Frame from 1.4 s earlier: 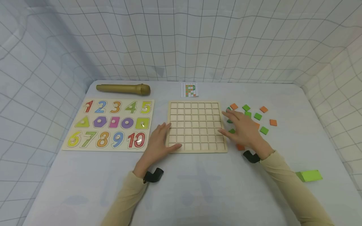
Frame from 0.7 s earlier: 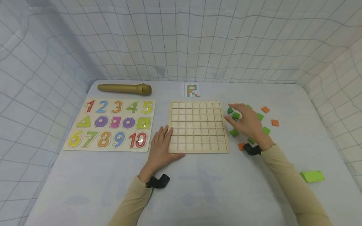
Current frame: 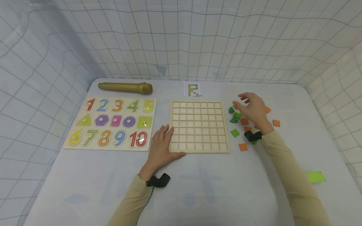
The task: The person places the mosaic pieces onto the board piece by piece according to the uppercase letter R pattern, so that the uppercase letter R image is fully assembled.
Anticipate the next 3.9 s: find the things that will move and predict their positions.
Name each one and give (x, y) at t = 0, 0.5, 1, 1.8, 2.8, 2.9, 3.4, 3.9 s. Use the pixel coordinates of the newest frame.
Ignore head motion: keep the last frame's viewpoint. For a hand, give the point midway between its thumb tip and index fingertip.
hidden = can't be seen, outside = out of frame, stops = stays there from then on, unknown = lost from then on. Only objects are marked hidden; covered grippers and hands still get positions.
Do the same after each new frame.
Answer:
orange square tile: (236, 107) (236, 107) (236, 107) (236, 106) (215, 98) (210, 100) (195, 106) (191, 110)
right hand: (230, 100) (232, 102) (233, 105) (231, 106) (208, 100) (204, 101) (188, 107) (184, 110)

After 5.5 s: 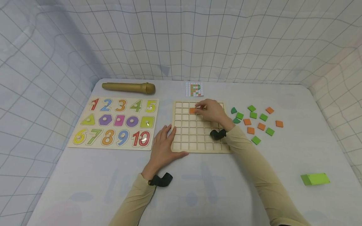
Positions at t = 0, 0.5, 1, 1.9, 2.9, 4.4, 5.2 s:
green square tile: (252, 108) (252, 108) (252, 108) (252, 108) (251, 108) (195, 112) (193, 117)
right hand: (190, 109) (200, 104) (215, 96) (242, 95) (246, 109) (190, 112) (187, 116)

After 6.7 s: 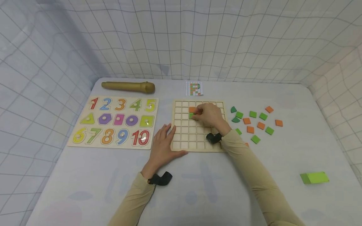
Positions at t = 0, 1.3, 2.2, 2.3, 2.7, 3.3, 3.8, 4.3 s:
right hand: (187, 116) (197, 106) (243, 102) (244, 104) (243, 114) (241, 121) (241, 122) (236, 117)

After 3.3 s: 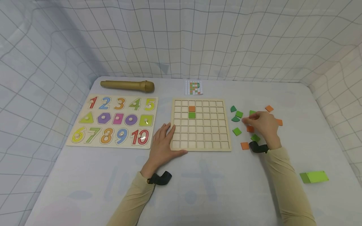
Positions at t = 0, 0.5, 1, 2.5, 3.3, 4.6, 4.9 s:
orange square tile: (246, 121) (247, 119) (243, 116) (193, 121) stops
right hand: (241, 120) (240, 121) (235, 116) (186, 120) (187, 123) (231, 99) (233, 105)

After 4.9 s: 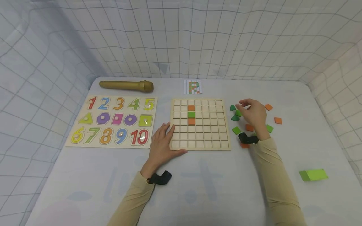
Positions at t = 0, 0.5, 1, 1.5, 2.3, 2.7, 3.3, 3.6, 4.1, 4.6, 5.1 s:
green square tile: (238, 113) (239, 113) (239, 112) (237, 110) (199, 123) (192, 127) stops
right hand: (232, 104) (233, 112) (233, 113) (231, 111) (194, 125) (186, 128) (186, 129) (186, 129) (190, 124) (209, 111) (229, 108)

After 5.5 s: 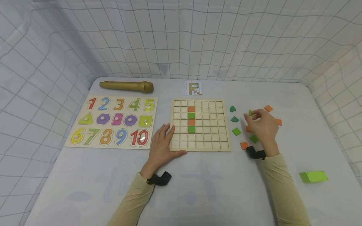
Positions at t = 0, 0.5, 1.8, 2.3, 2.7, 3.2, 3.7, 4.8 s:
orange square tile: (249, 129) (249, 129) (249, 127) (218, 125) (199, 131) (192, 136) stops
right hand: (243, 115) (244, 126) (240, 124) (211, 125) (191, 130) (184, 135) (186, 136) (210, 111)

